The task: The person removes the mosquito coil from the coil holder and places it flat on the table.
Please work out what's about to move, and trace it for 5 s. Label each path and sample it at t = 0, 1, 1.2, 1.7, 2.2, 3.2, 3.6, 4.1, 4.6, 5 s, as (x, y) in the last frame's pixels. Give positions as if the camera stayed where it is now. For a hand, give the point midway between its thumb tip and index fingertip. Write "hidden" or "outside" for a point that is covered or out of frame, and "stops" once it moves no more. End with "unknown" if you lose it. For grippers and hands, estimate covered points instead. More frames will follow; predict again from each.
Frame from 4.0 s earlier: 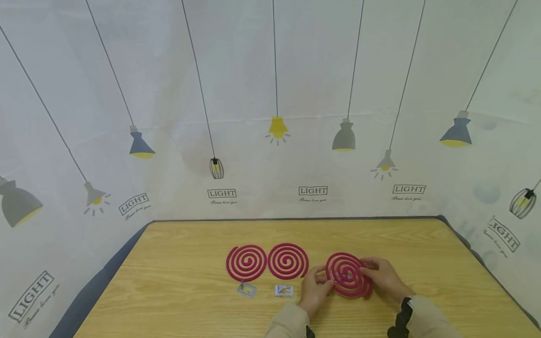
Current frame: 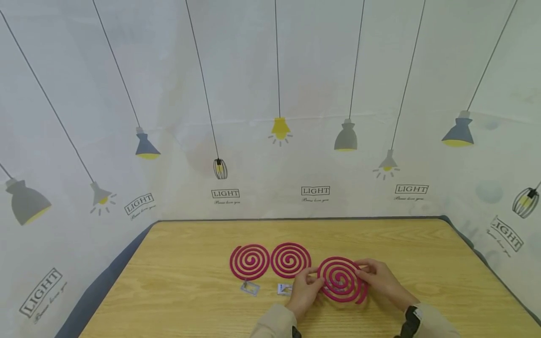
magenta spiral mosquito coil: (341, 279) (339, 270) (336, 269) (333, 266) (330, 262) (329, 254) (329, 255) (329, 255) (331, 258) (334, 259)
left hand: (320, 268) (317, 262) (315, 260) (311, 257) (310, 255) (308, 250) (309, 252) (310, 253) (313, 257) (315, 258)
right hand: (352, 262) (353, 255) (351, 254) (348, 252) (346, 246) (342, 237) (343, 240) (344, 243) (346, 247) (348, 249)

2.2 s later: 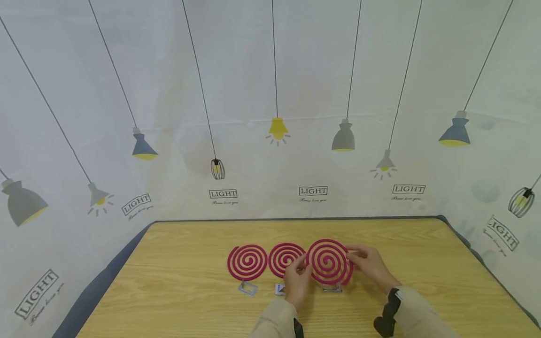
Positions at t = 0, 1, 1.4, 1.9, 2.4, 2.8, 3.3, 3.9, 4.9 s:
left hand: (308, 255) (306, 250) (306, 252) (308, 253) (310, 257) (313, 258) (315, 259) stops

